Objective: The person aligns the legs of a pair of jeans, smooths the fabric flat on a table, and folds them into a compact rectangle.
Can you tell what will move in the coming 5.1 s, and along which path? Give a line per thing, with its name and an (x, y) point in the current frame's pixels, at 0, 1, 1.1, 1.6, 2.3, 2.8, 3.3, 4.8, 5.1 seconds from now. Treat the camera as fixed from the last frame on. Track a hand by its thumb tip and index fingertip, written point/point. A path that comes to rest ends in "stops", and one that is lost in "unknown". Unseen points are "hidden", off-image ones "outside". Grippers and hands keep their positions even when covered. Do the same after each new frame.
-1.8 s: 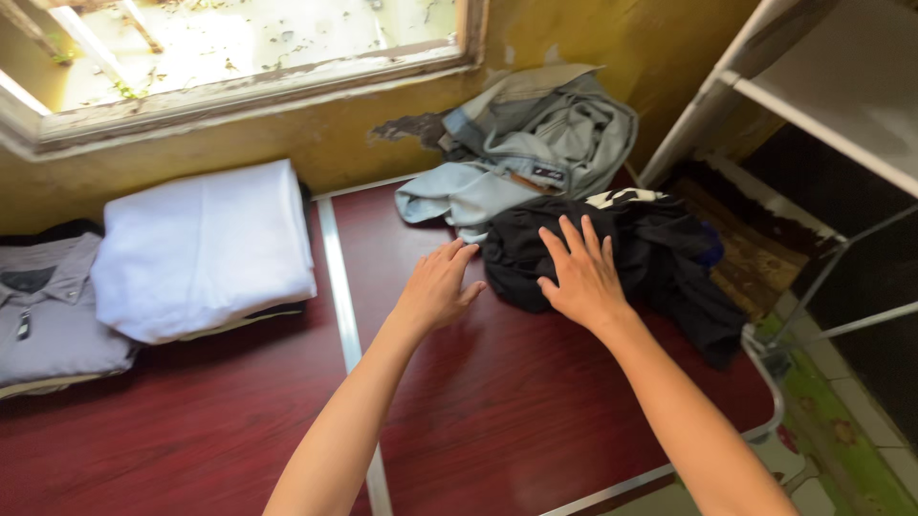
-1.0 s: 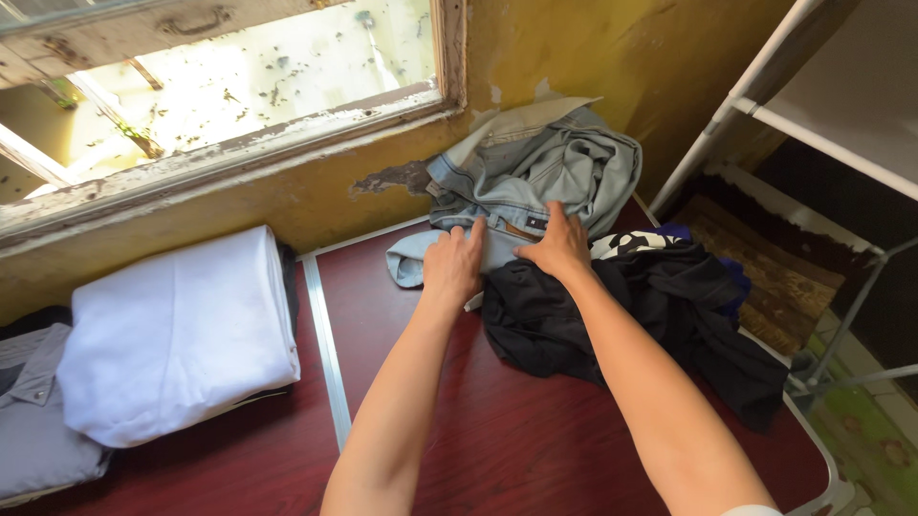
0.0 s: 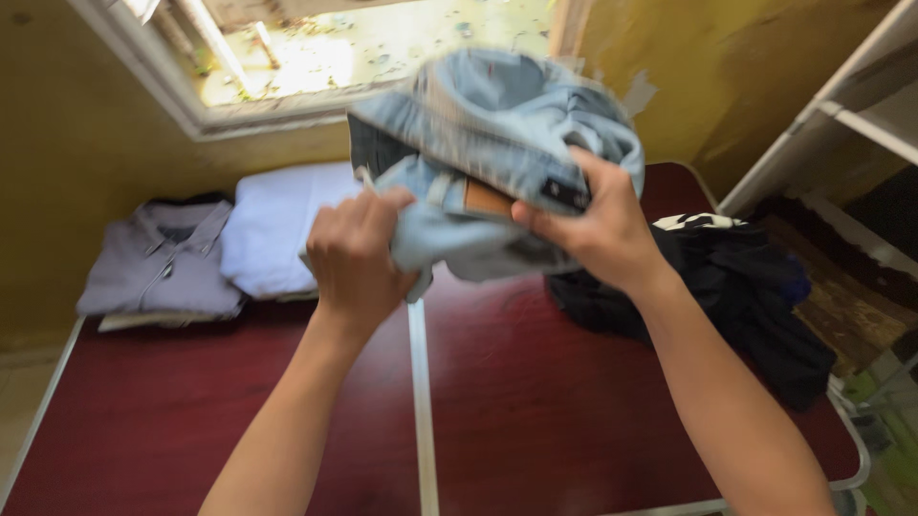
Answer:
light blue jeans: (488, 165) (440, 382) (438, 387) (452, 395) (469, 391) (485, 391) (490, 369) stops
left hand: (435, 234)/(408, 201) (403, 405)/(390, 384) (381, 362)/(370, 316) (414, 357)/(419, 343) (353, 447)/(360, 416) (375, 460)/(363, 398) (429, 391)/(422, 349) (390, 402)/(391, 394) (384, 393)/(384, 392)
right hand: (517, 215)/(526, 181) (459, 396)/(511, 364) (445, 415)/(507, 391) (402, 436)/(468, 390) (570, 367)/(548, 316) (528, 402)/(523, 348) (538, 376)/(528, 353) (462, 391)/(452, 373) (477, 393)/(473, 380)

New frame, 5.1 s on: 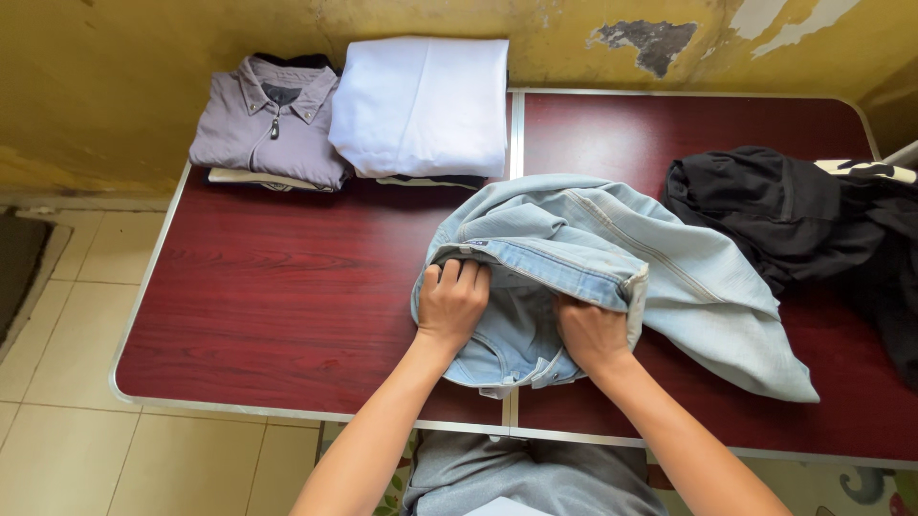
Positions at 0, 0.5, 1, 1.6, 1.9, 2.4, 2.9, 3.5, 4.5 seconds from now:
light blue jeans: (588, 275) (592, 280) (590, 288) (584, 288) (571, 267) (570, 277) (571, 270) (572, 269) (564, 263)
left hand: (478, 277)/(478, 275) (452, 200)/(458, 195) (427, 243)/(430, 228) (493, 270)/(490, 266) (477, 221)/(473, 219) (512, 281)/(501, 272) (534, 328)/(517, 326) (524, 287)/(523, 274) (475, 210)/(471, 213)
right hand: (565, 298)/(563, 285) (571, 316)/(580, 314) (627, 276)/(616, 254) (562, 279)/(559, 280) (655, 224)/(665, 222) (549, 290)/(579, 279) (581, 181)/(587, 199) (597, 221)/(618, 211) (618, 262)/(637, 260)

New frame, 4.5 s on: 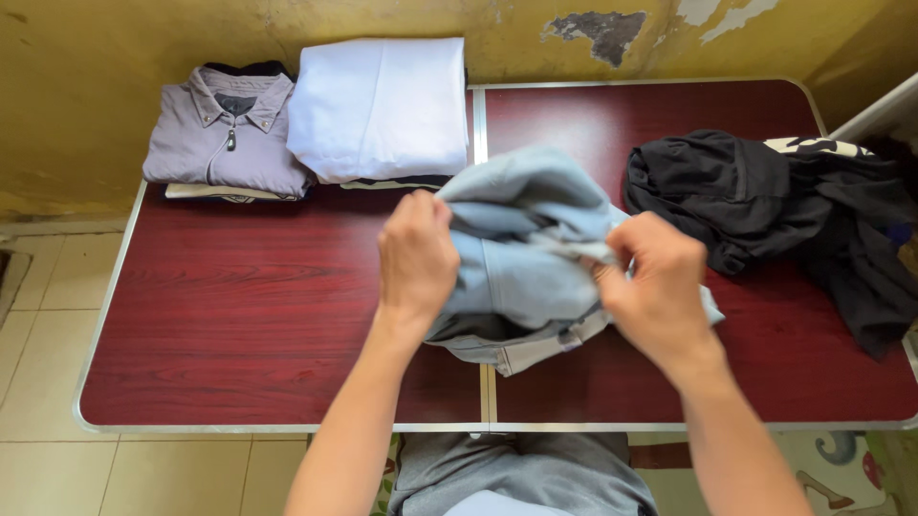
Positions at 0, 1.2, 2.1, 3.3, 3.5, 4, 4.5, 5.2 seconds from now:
light blue jeans: (538, 258) (539, 249) (531, 275) (537, 205) (539, 202) (536, 209) (548, 214) (556, 216)
left hand: (446, 210)/(443, 213) (496, 201)/(480, 199) (511, 257)/(500, 267) (471, 230)/(469, 240) (497, 240)/(466, 235) (461, 285)/(452, 290) (490, 268)/(490, 264) (494, 247)/(493, 240)
right hand: (590, 254)/(608, 251) (608, 218)/(603, 216) (530, 239)/(525, 230) (505, 275)/(525, 234) (511, 224)/(515, 218) (604, 116)/(598, 151) (551, 197)/(566, 214) (589, 203)/(586, 213)

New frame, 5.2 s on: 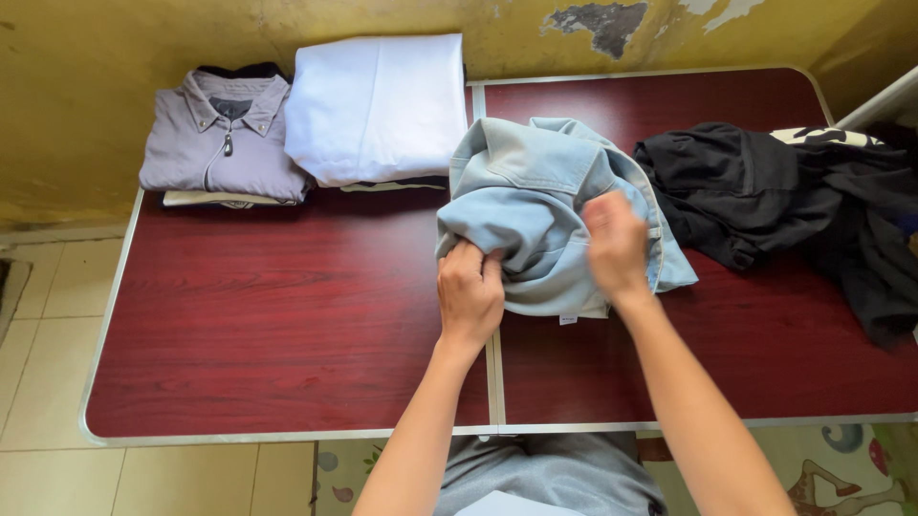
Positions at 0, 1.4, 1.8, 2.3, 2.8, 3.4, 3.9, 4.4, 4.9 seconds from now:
light blue jeans: (559, 215) (530, 223) (535, 219) (541, 215) (543, 212) (541, 214) (550, 216) (558, 213) (550, 218)
left hand: (498, 248)/(497, 241) (416, 266)/(407, 274) (448, 254)/(442, 257) (451, 287)/(453, 254) (456, 251)/(459, 248) (391, 195)/(398, 204) (496, 292)/(505, 270) (487, 264)/(505, 245) (436, 253)/(443, 230)
right hand: (593, 201)/(590, 212) (534, 206)/(521, 193) (530, 235)/(540, 211) (513, 244)/(523, 241) (478, 282)/(472, 275) (563, 260)/(564, 256) (574, 267)/(553, 256) (539, 278)/(545, 272) (563, 290)/(583, 286)

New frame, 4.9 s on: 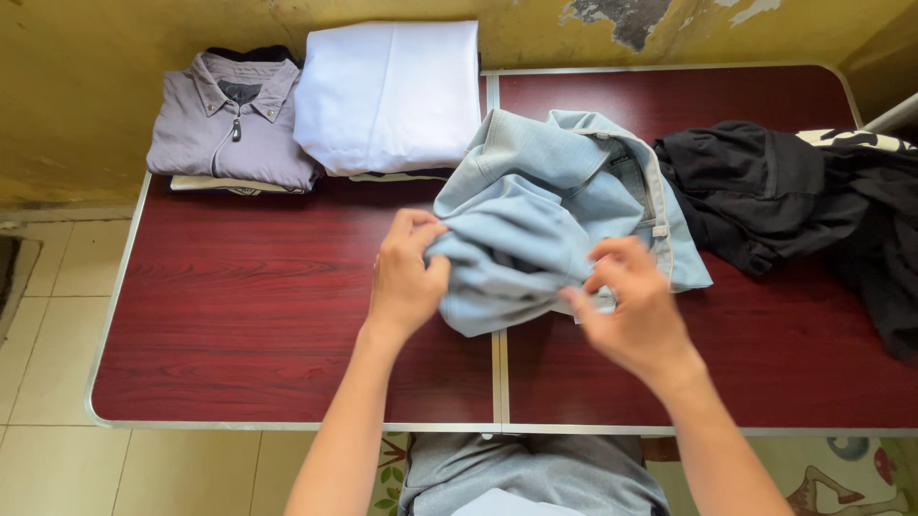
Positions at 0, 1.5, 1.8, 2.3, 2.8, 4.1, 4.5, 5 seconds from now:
light blue jeans: (562, 218) (559, 220) (559, 217) (557, 216) (549, 223) (554, 211) (522, 226) (521, 223)
left hand: (443, 250)/(451, 227) (488, 301)/(475, 297) (482, 319)/(469, 317) (453, 324)/(453, 309) (390, 322)/(395, 315) (476, 313)/(409, 248) (329, 247)/(293, 201) (484, 304)/(500, 250)
right hand: (573, 292)/(594, 289) (484, 290)/(508, 287) (502, 301)/(502, 283) (494, 287)/(486, 263) (494, 212)/(500, 204) (500, 240)/(493, 248) (528, 237)/(528, 225) (548, 267)/(549, 240)

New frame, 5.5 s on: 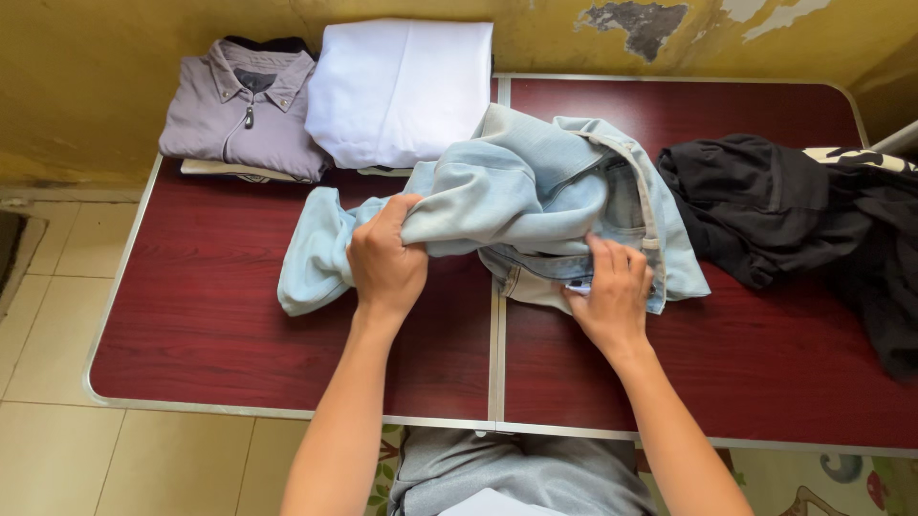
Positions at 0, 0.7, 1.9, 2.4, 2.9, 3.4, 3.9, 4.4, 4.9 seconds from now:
light blue jeans: (524, 212) (502, 263) (487, 269) (486, 277) (484, 269) (482, 274) stops
left hand: (412, 221)/(421, 198) (355, 241)/(343, 230) (382, 242)/(379, 221) (503, 263)/(515, 246) (477, 172)/(463, 173) (536, 310)/(511, 298) (525, 306)/(513, 300) (539, 355)/(517, 351) (486, 255)/(488, 251)
right hand: (563, 288)/(591, 241) (624, 270)/(612, 249) (633, 285)/(620, 275) (549, 278)/(553, 261) (631, 248)/(630, 242) (604, 300)/(591, 266) (577, 235)/(576, 239) (591, 274)/(580, 277) (579, 259)/(579, 263)

